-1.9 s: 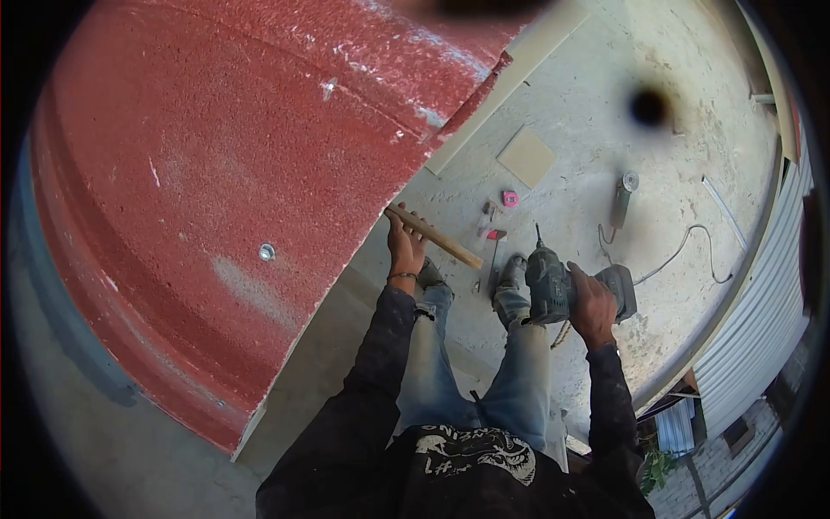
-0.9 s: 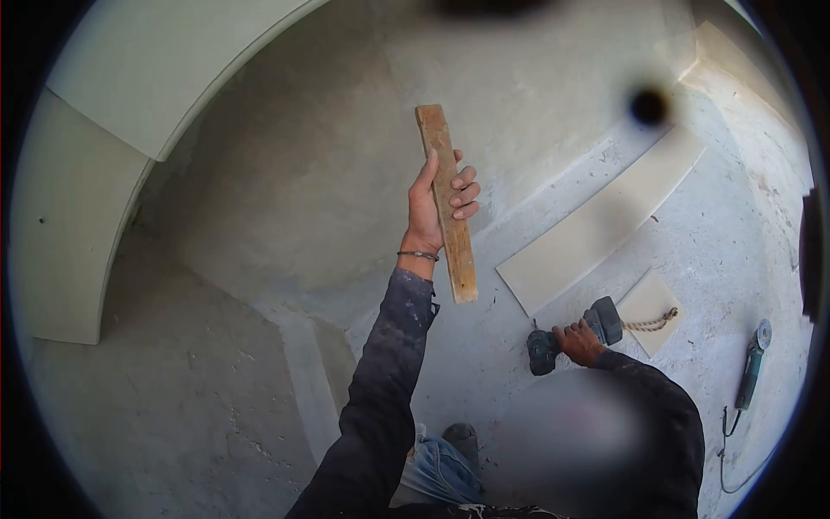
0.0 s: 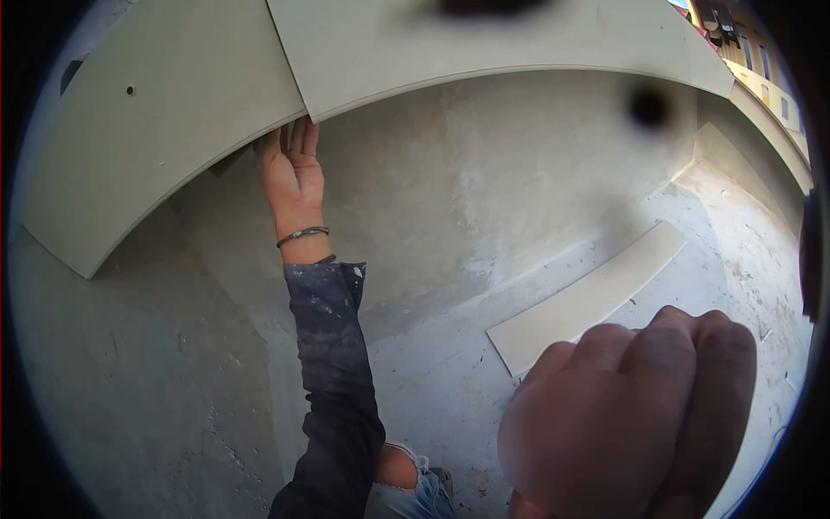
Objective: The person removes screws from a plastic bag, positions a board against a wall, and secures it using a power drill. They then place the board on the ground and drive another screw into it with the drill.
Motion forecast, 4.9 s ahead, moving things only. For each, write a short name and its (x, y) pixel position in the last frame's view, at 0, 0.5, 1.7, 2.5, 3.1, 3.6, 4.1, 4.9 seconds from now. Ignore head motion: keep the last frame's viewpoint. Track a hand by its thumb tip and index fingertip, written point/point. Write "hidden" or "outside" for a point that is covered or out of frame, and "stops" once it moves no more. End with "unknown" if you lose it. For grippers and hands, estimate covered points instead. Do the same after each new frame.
left hand: (270, 115)/(268, 104) (234, 85)/(263, 61) (232, 102)/(284, 40) (337, 69)/(311, 49) (347, 66)/(337, 48) (280, 73)/(309, 41) (270, 89)/(311, 70) (335, 79)/(297, 65)

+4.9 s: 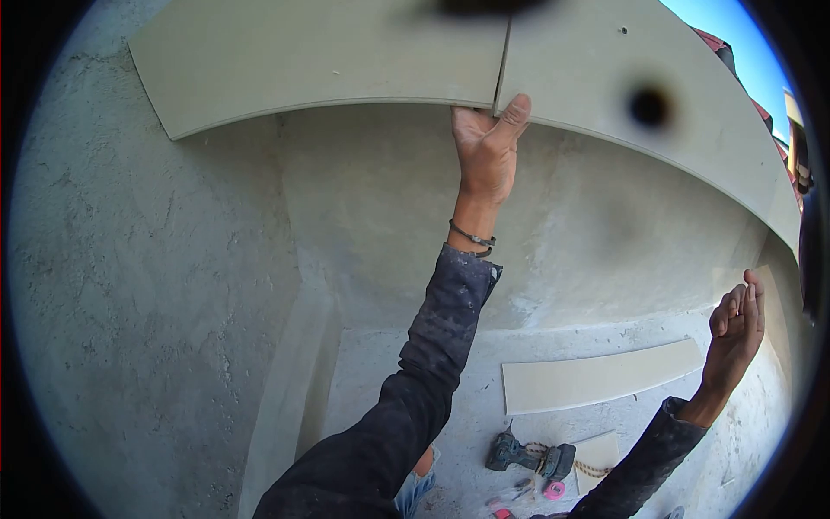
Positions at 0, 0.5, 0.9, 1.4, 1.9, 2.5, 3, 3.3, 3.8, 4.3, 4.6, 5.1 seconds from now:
left hand: (526, 98)/(493, 64) (522, 90)/(494, 68) (528, 90)/(484, 63) (526, 87)/(478, 59) (522, 89)/(484, 63) (522, 88)/(487, 60) (520, 86)/(485, 61) (520, 85)/(482, 58) (521, 88)/(486, 60) (521, 90)/(494, 64) (521, 90)/(493, 53) (533, 89)/(511, 48)

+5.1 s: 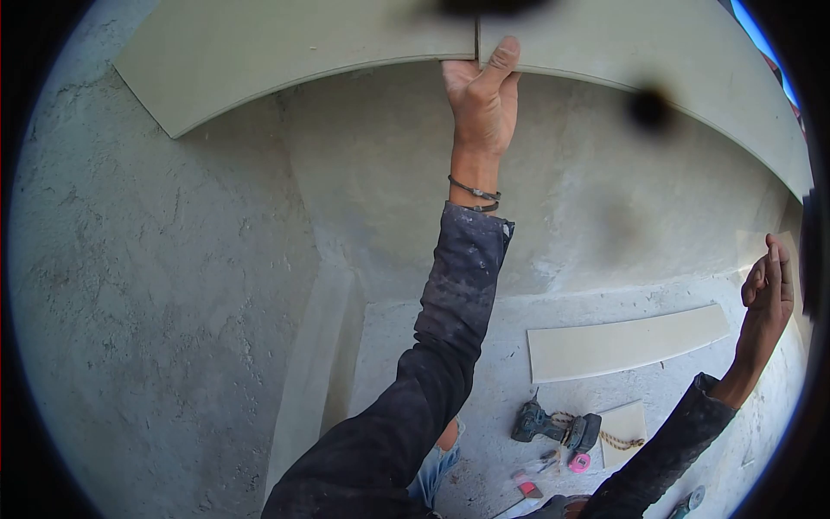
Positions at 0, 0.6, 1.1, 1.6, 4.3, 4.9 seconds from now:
left hand: (513, 35)/outside (521, 42)/(480, 12) (518, 40)/(510, 9) (518, 39)/(489, 15) unknown

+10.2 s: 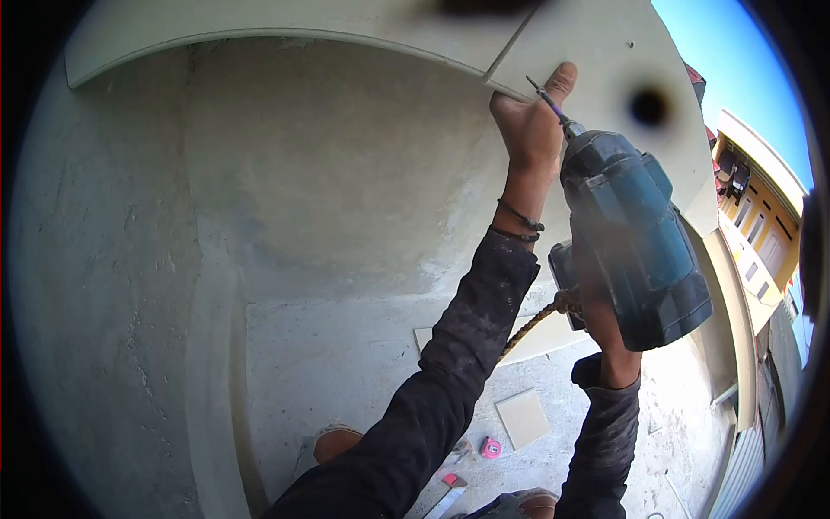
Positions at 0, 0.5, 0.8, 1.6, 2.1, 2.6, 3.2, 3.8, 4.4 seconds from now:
teal cordless drill: (625, 240) (612, 221) (614, 221) (608, 214) (609, 207) (610, 206) (606, 201) stops
dark metal screw: (532, 83) (517, 77) (519, 75) (516, 73) (517, 71) (517, 72) (516, 71) (514, 70) (509, 64)
left hand: (574, 65)/(553, 51) (564, 65)/(551, 69) (564, 68)/(549, 76) (560, 61)/(544, 76) (559, 70)/(543, 90) (562, 63)/(547, 90) (567, 61)/(550, 92) (558, 54)/(545, 92) (563, 63)/(550, 80)
right hand: (577, 275)/(583, 250) (555, 270)/(568, 247) (558, 267)/(570, 248) (563, 253)/(579, 216) (575, 226)/(583, 203) (569, 231)/(577, 207) (561, 245)/(588, 189) (565, 239)/(588, 183) (566, 234)/(582, 191)

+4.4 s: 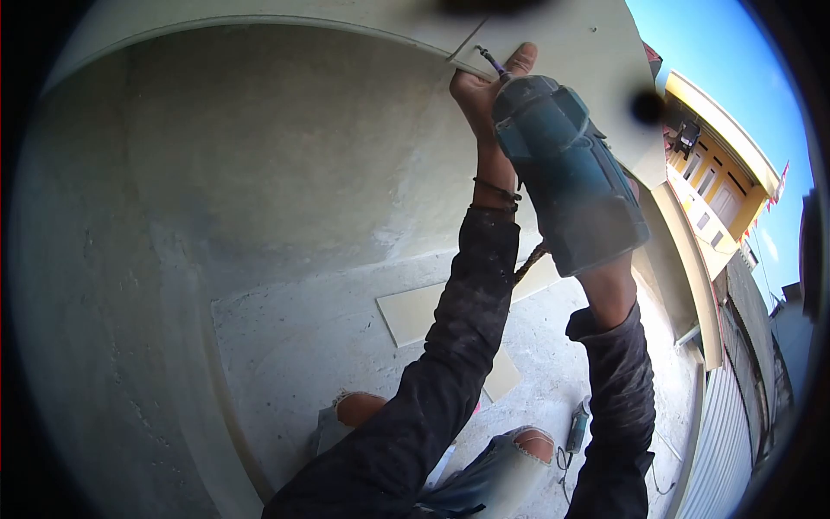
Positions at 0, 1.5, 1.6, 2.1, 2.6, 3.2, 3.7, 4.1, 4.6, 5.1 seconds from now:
teal cordless drill: (568, 174) (563, 159) (572, 154) (541, 190) (517, 215) (537, 211) (567, 251) (580, 159) (572, 197) (446, 407)
dark metal screw: (480, 49) (481, 48) (481, 47) (476, 53) (477, 54) (504, 47) stops
left hand: (526, 44)/(512, 59) (535, 42)/(520, 56) (529, 44)/(515, 58) (545, 121)/(525, 114) (503, 67)/(476, 46) (504, 64)/(486, 46) (518, 77)/(491, 59) (528, 85)/(505, 64) (531, 67)/(519, 56) (521, 68)/(507, 53)
right hand: (533, 207)/(547, 168) (536, 201)/(555, 149) (535, 207)/(552, 151) (490, 222)/(504, 187) (476, 208)/(473, 190) (506, 197)/(499, 179) (491, 224)/(500, 201) (538, 174)/(564, 145) (495, 189)/(506, 175) (438, 413)/(453, 372)

